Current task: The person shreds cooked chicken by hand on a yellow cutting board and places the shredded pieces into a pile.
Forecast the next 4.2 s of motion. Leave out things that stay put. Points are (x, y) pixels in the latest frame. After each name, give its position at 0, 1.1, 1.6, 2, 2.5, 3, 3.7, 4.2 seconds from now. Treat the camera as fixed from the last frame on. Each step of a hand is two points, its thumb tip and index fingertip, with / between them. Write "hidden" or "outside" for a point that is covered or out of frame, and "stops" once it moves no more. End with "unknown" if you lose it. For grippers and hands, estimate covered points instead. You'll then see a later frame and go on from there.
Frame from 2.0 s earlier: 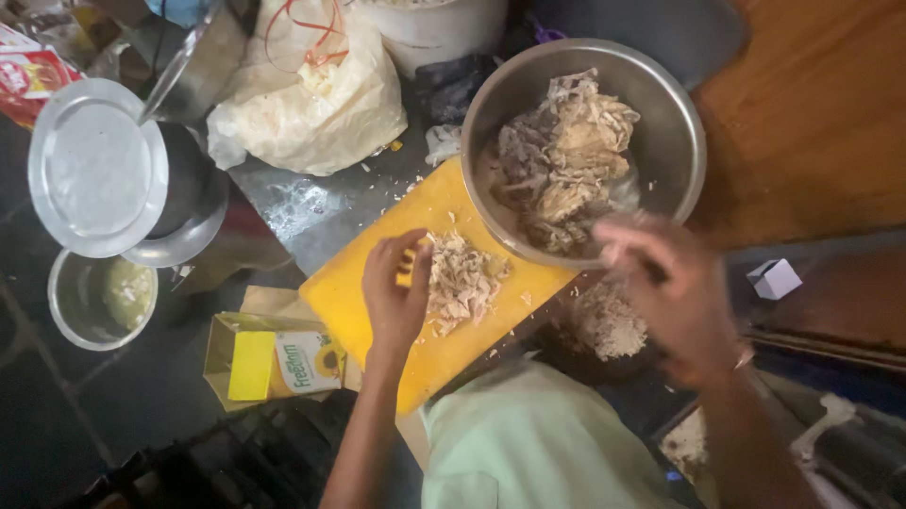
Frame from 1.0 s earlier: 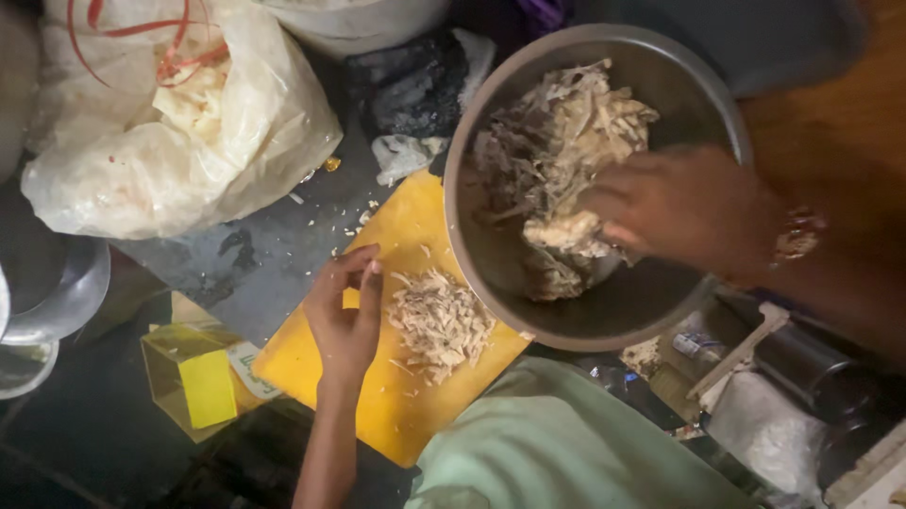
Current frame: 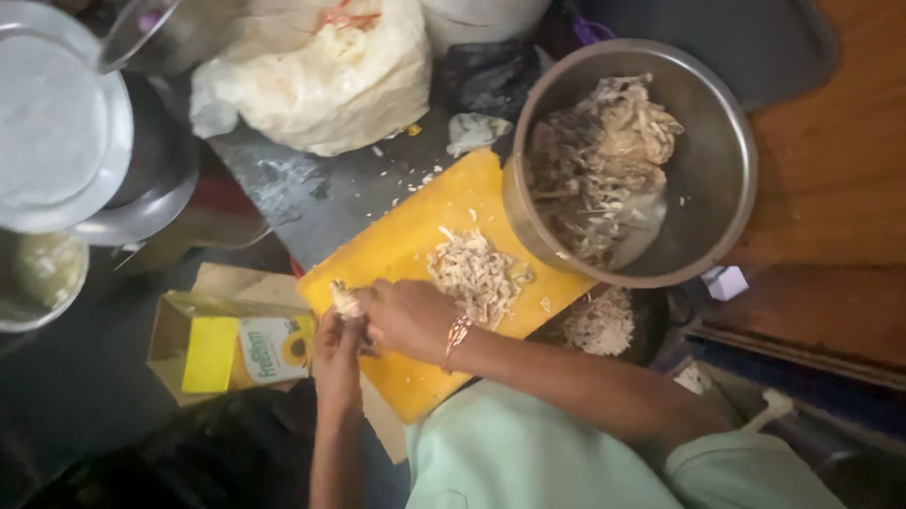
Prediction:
browned cooked chicken piece: (347, 301) (397, 294) stops
left hand: (354, 315)/(361, 304) (362, 295)/(365, 287) (355, 296)/(358, 289) (353, 295)/(355, 291) (357, 296)/(360, 287) (355, 298)/(358, 287) (367, 311)/(366, 299) (359, 313)/(351, 296)
right hand: (369, 327)/(368, 301) (654, 220)/(650, 221) (638, 215)/(643, 217) (624, 224)/(633, 220) (626, 217)/(628, 218) (642, 178)/(624, 172) (560, 246)/(542, 232) (652, 225)/(649, 219)

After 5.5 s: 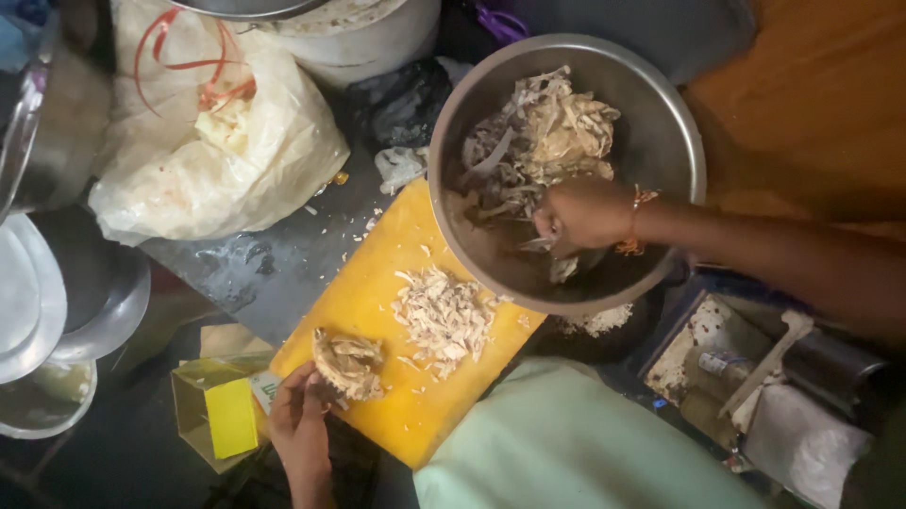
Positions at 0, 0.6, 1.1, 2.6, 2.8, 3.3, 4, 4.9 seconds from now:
pale bony chicken piece: (562, 257) (556, 202) (397, 362) (380, 314) (386, 324) (396, 358) (358, 310) (370, 313)
small pale chicken chunk: hidden hidden hidden hidden hidden hidden (347, 390) (397, 351)
left hand: (313, 382)/(312, 367) (325, 381)/(320, 366) (334, 342)/(350, 307) (365, 381)/(352, 364) (376, 401)/(362, 392) (364, 430)/(351, 419) (325, 404)/(320, 384) (396, 350)/(396, 333)
right hand: (556, 253)/(556, 243) (601, 195)/(583, 166) (381, 351)/(372, 336) (389, 327)/(382, 291) (388, 338)/(384, 303) (392, 358)/(381, 333) (370, 307)/(342, 299) (411, 340)/(399, 333)

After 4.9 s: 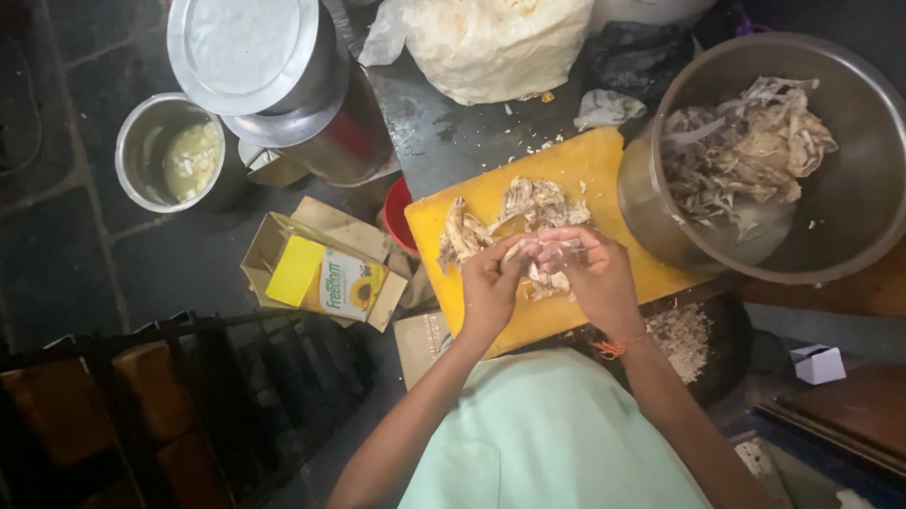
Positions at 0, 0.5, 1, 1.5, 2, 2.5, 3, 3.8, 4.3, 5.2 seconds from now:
small pale chicken chunk: (529, 252) (525, 261) (538, 254) (546, 251) (534, 252) (529, 260) (560, 279) (521, 274) (509, 275) (510, 275)
left hand: (530, 250)/(534, 240) (525, 238)/(543, 245) (544, 248)/(558, 232) (541, 246)/(557, 264) (529, 231)/(537, 260) (522, 234)/(536, 275) (544, 276)/(541, 300) (519, 247)/(552, 262) (510, 250)/(538, 239) (512, 246)/(537, 239)
right hand: (553, 247)/(543, 238) (598, 235)/(590, 225) (593, 245)/(578, 236) (570, 255)/(556, 238) (613, 248)/(597, 241) (783, 231)/(793, 213) (566, 272)/(554, 250) (757, 216)/(757, 211) (622, 278)/(619, 253) (604, 267)/(604, 253)

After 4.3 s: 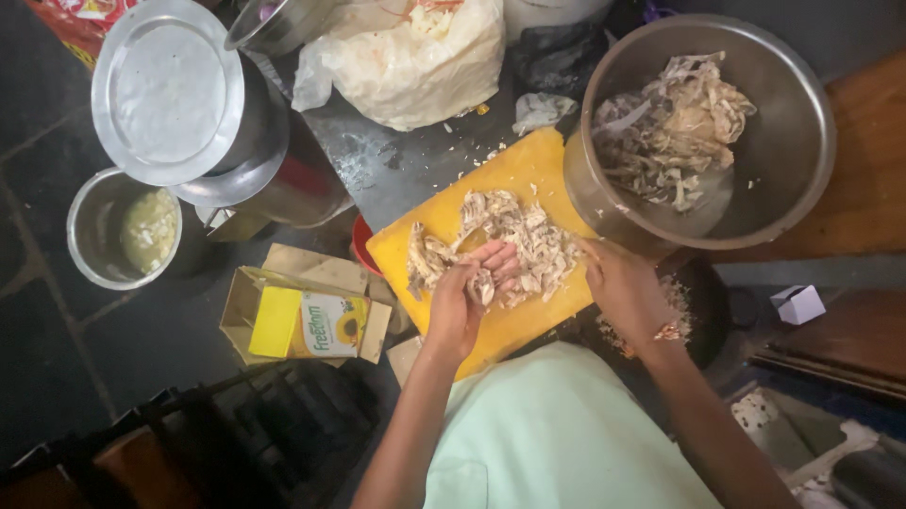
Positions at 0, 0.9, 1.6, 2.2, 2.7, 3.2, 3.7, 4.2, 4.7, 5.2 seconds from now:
small pale chicken chunk: (480, 286) (481, 285) (472, 280) (509, 257) (514, 253) (512, 248) (501, 251) (495, 255) (503, 260) (508, 255)
left hand: (473, 263)/(499, 244) (474, 258)/(498, 243) (464, 253)/(489, 236) (485, 239)/(510, 213) (505, 256)/(507, 234) (485, 249)/(489, 239) (479, 250)/(486, 241) (490, 255)/(504, 252) (497, 260)/(503, 253) (491, 259)/(493, 255)
right hand: (587, 261)/(579, 237) (569, 253)/(566, 239) (679, 248)/(676, 237) (514, 274)/(510, 241) (522, 256)/(507, 240) (518, 251)/(508, 234) (523, 247)/(515, 230) (507, 260)/(496, 242) (511, 258)/(503, 245) (525, 239)/(519, 236)

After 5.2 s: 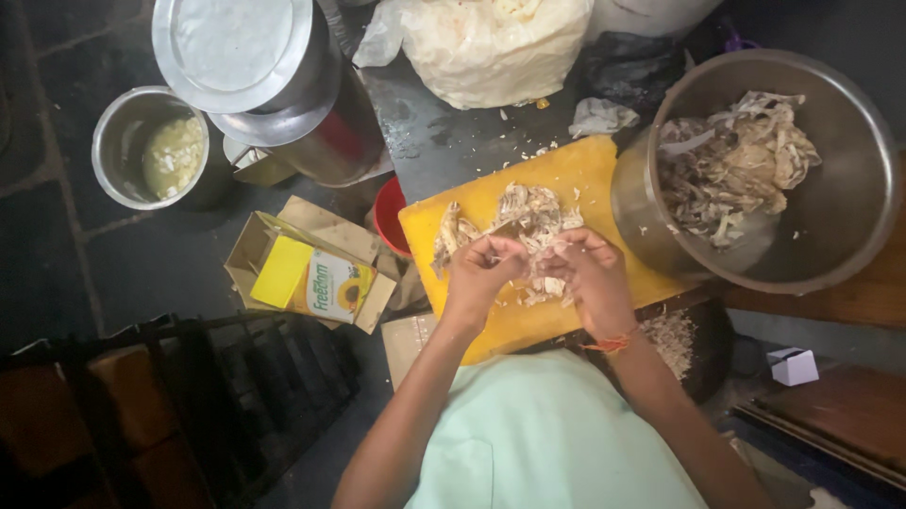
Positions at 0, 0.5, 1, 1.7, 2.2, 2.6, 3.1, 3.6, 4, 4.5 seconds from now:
browned cooked chicken piece: (453, 233) (453, 233) (453, 233) (453, 233) (453, 233) (453, 233) (456, 241) (451, 267) (464, 262) (469, 257)
left hand: (520, 259)/(523, 255) (517, 257)/(523, 251) (517, 259)/(519, 253) (514, 263)/(527, 264) (464, 226)/(528, 221) (505, 277)/(512, 263) (459, 260)/(434, 244) (428, 280)/(430, 263) (440, 270)/(441, 251) (432, 267)/(432, 246)
right hand: (558, 247)/(553, 243) (537, 266)/(529, 250) (548, 267)/(549, 270) (559, 271)/(554, 255) (673, 237)/(673, 225) (570, 252)/(564, 240) (505, 270)/(500, 251) (466, 276)/(466, 258) (486, 259)/(477, 242) (508, 253)/(503, 230)

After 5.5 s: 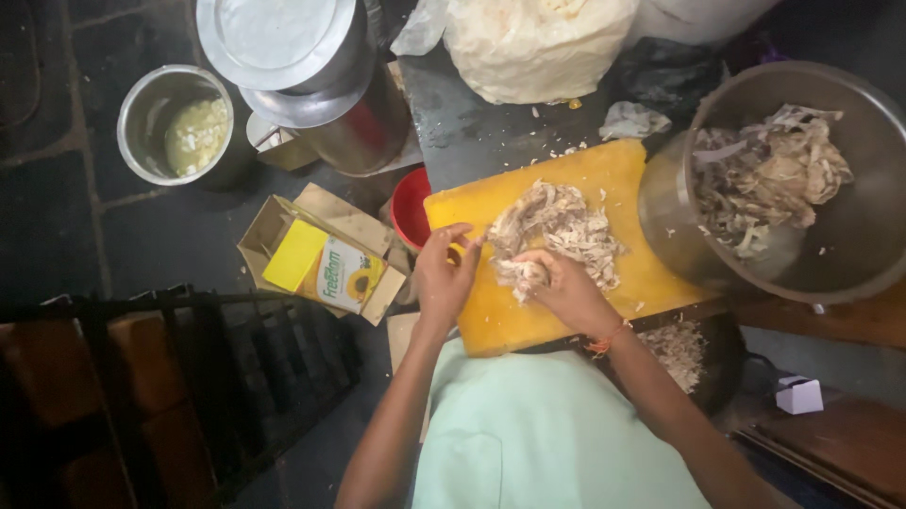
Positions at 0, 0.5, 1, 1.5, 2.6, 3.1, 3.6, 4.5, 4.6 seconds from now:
browned cooked chicken piece: (522, 274) (519, 272) (506, 264) (544, 255) (534, 256) (528, 250) (541, 255) (532, 256) (533, 256)
left hand: (483, 245)/(473, 231) (508, 278)/(508, 259) (492, 269)/(489, 257) (516, 261)/(521, 246) (505, 260)/(503, 250) (506, 260)/(508, 252) (520, 283)/(525, 252) (517, 266)/(511, 258) (517, 265)/(512, 258)
right hand: (524, 285)/(518, 260) (529, 267)/(519, 255) (581, 238)/(588, 225) (539, 260)/(534, 243) (553, 250)/(546, 246) (566, 251)/(568, 229) (541, 270)/(540, 261) (546, 261)/(537, 252) (551, 259)/(540, 250)

